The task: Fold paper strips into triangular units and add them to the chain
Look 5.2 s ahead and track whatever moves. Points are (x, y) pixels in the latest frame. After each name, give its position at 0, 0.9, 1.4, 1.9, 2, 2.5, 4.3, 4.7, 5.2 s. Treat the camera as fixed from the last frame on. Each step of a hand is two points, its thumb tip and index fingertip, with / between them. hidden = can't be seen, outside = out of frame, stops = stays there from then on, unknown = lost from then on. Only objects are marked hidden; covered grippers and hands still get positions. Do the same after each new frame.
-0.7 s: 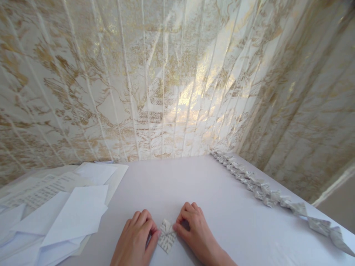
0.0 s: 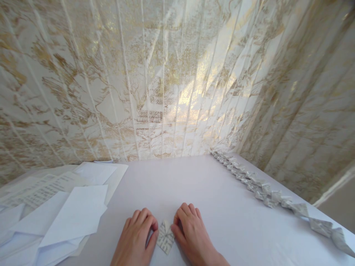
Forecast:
small folded printed paper: (165, 236) (169, 240) (169, 239) (170, 240) (169, 238) (166, 226) (169, 223) (168, 223) (171, 225)
left hand: (155, 231)/(157, 236) (158, 239)/(158, 246) (158, 240)/(160, 241) (158, 245)/(176, 224) (157, 245)/(174, 223) (173, 232)/(167, 237) (166, 224)/(158, 240) (165, 224)/(153, 236) (168, 226)/(159, 237)
right hand: (177, 225)/(175, 227) (178, 229)/(172, 227) (181, 230)/(173, 228) (183, 229)/(174, 225) (181, 229)/(174, 224) (170, 230)/(174, 235) (174, 222)/(181, 231) (173, 225)/(181, 227) (174, 224)/(173, 216)

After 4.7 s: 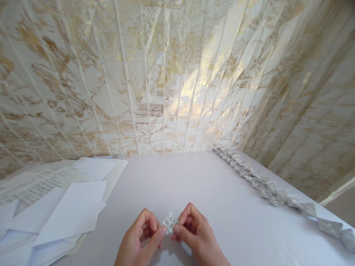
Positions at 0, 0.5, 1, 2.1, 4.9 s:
small folded printed paper: (169, 222) (173, 226) (173, 226) (170, 227) (172, 235)
left hand: (166, 224)/(153, 236) (169, 226)/(160, 237) (170, 228)/(160, 239) (170, 230)/(170, 218) unknown
right hand: (174, 225)/(183, 227) (176, 225)/(174, 215) (173, 225)/(171, 217) (171, 240)/(168, 224) (172, 237)/(173, 243)

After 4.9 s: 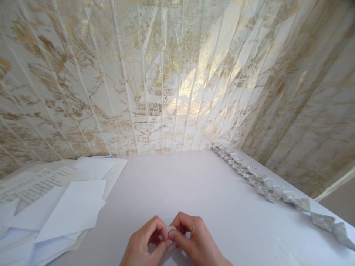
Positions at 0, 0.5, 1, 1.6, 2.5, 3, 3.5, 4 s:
small folded printed paper: (171, 231) (169, 221) (169, 226) (168, 231) (174, 224) (165, 229) (168, 229) (170, 229)
right hand: (170, 233)/(171, 238) (169, 231)/(165, 218) (173, 222)/(171, 231) (171, 226)/(177, 226) (176, 229)/(176, 233) (172, 237)/(162, 229) (169, 231)/(175, 238) (169, 227)/(175, 229)

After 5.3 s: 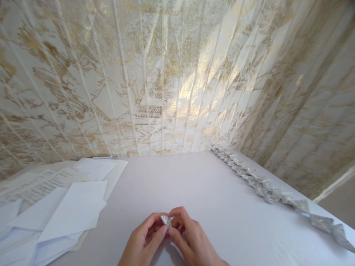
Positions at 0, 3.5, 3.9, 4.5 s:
small folded printed paper: (167, 222) (171, 240) (168, 233) (166, 233)
right hand: (170, 231)/(168, 223) (170, 228)/(179, 244) (168, 232)/(174, 236) (172, 233)/(167, 238)

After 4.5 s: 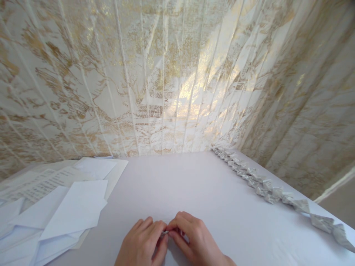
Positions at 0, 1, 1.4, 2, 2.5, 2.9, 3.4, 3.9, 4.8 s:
left hand: (161, 233)/(163, 241) (157, 230)/(159, 240) (155, 232)/(159, 239) (154, 234)/(159, 237) (152, 232)/(158, 236) (149, 236)/(159, 238) (155, 236)/(163, 238) stops
right hand: (172, 231)/(167, 236) (171, 233)/(164, 236) (174, 234)/(167, 237) (171, 235)/(165, 237) (177, 232)/(171, 235) (181, 232)/(175, 233) (173, 237)/(164, 233) (170, 234)/(164, 234) (172, 235)/(168, 236)

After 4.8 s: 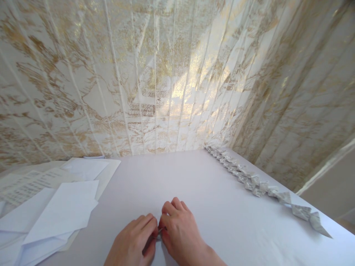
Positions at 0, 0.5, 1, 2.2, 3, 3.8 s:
left hand: (148, 235)/(153, 242) (147, 239)/(153, 240) (150, 234)/(150, 241) (149, 234)/(150, 242) (152, 238)/(156, 247) (150, 241)/(157, 227)
right hand: (164, 231)/(161, 233) (162, 230)/(160, 233) (168, 236)/(162, 233) (172, 233)/(165, 236) (168, 231)/(160, 234) (172, 227)/(162, 227)

